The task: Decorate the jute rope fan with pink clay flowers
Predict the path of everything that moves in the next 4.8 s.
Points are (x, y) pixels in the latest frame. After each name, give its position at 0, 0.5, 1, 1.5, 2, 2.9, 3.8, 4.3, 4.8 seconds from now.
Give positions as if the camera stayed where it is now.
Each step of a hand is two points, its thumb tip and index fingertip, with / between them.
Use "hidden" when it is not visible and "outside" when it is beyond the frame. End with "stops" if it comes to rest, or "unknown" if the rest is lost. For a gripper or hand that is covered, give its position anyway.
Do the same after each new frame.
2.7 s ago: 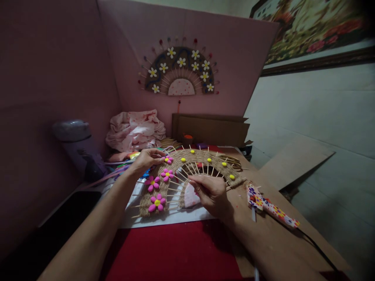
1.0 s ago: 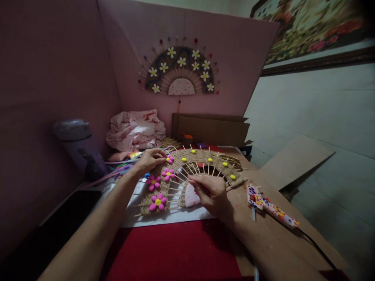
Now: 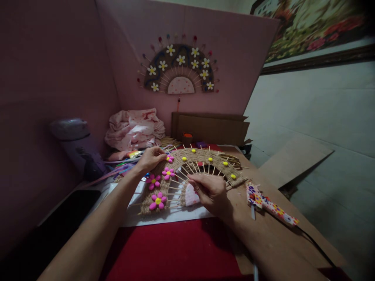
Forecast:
left hand: (170, 156)/(165, 157) (167, 156)/(165, 156) (170, 160)/(166, 158) (170, 157)/(166, 157) (170, 160)/(167, 158) (168, 157)/(164, 156) (181, 158)/(180, 158) (195, 178)/(196, 179) (195, 175)/(195, 172)
right hand: (191, 183)/(186, 179) (191, 184)/(186, 179) (191, 184)/(186, 180) (191, 184)/(186, 180) (191, 184)/(186, 179) (191, 185)/(185, 180) (206, 160)/(195, 160) (204, 164)/(197, 156) (201, 164)/(198, 157)

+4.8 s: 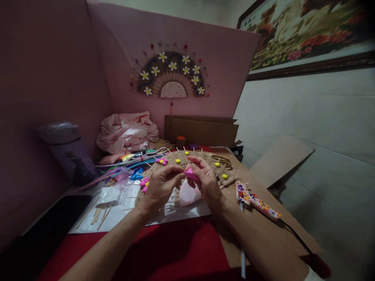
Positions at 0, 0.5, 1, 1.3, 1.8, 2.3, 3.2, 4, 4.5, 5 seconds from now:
lump of pink clay: (190, 173) (191, 177) (194, 174) (194, 174) (194, 177) (191, 179) (194, 178) (192, 174) (196, 173) (196, 181)
small pink clay petal: hidden hidden hidden (176, 167) (177, 170) (182, 173) (182, 173) (177, 171) stops
left hand: (186, 176)/(186, 173) (185, 179)/(187, 181) (183, 172)/(183, 178) (179, 165)/(175, 168) (178, 164)/(181, 169) (183, 171)/(183, 172) (182, 170)/(181, 173) (179, 168)/(177, 169) (181, 169)/(180, 169) (180, 167)/(183, 172)
right hand: (191, 165)/(189, 159) (191, 163)/(186, 161) (192, 161)/(191, 162) (195, 161)/(191, 165) (197, 162)/(189, 172) (191, 166)/(187, 169) (183, 174)/(183, 177) (189, 170)/(186, 166) (187, 170)/(188, 169) (192, 164)/(189, 174)

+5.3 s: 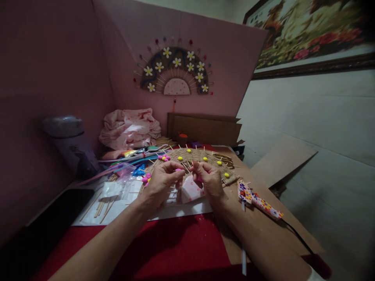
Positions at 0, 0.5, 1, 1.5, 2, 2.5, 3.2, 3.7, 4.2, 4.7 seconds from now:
small pink clay petal: (179, 170) hidden hidden hidden (154, 150) (157, 151) (156, 153) (159, 155) (161, 158) (161, 157)
left hand: (187, 170)/(185, 169) (186, 168)/(186, 170) (185, 166)/(185, 169) (178, 160)/(177, 167) (158, 148)/(156, 151) (161, 151)/(158, 149) (160, 153)/(157, 150) (160, 155)/(159, 152) (159, 158)/(163, 157) (158, 158)/(161, 158)
right hand: (195, 162)/(191, 172) (194, 162)/(192, 173) (199, 161)/(191, 171) (200, 160)/(191, 171) (200, 161)/(191, 172) (197, 162)/(190, 173) (193, 167)/(189, 179) (192, 169)/(188, 182) (190, 172)/(189, 185) (189, 173)/(187, 185)

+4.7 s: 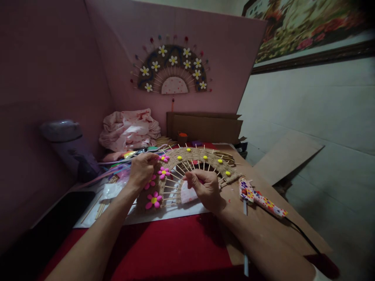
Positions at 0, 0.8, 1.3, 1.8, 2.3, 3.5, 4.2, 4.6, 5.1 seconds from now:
left hand: (157, 159)/(160, 158) (162, 157)/(162, 155) (158, 159)/(162, 159) (160, 158)/(163, 159) (160, 160)/(159, 160) (164, 160)/(161, 159) (163, 156)/(160, 157) stops
right hand: (187, 173)/(186, 185) (183, 175)/(185, 185) (182, 175)/(186, 186) (182, 175)/(186, 186) (182, 176)/(184, 185) (182, 177)/(183, 184) stops

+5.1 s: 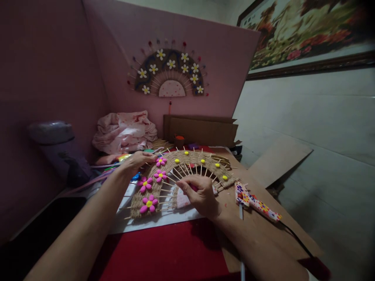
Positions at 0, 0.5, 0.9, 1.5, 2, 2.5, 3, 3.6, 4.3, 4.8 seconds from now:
jute rope fan with clay flowers: (180, 173) (185, 173) (182, 172) (176, 172) (172, 173) (168, 174) (157, 174) stops
lump of pink clay: (194, 188) (203, 175) (209, 165) (206, 168) (203, 168) (197, 172) (187, 174) (177, 178) (171, 181) (171, 182)
left hand: (160, 157)/(156, 160) (186, 178)/(186, 174) (193, 203)/(195, 185) (178, 203)/(187, 188) (165, 207)/(179, 192) (173, 209)/(176, 188) (183, 174)/(181, 173) (182, 173)/(175, 170) (182, 176)/(176, 177) (180, 177)/(175, 178)

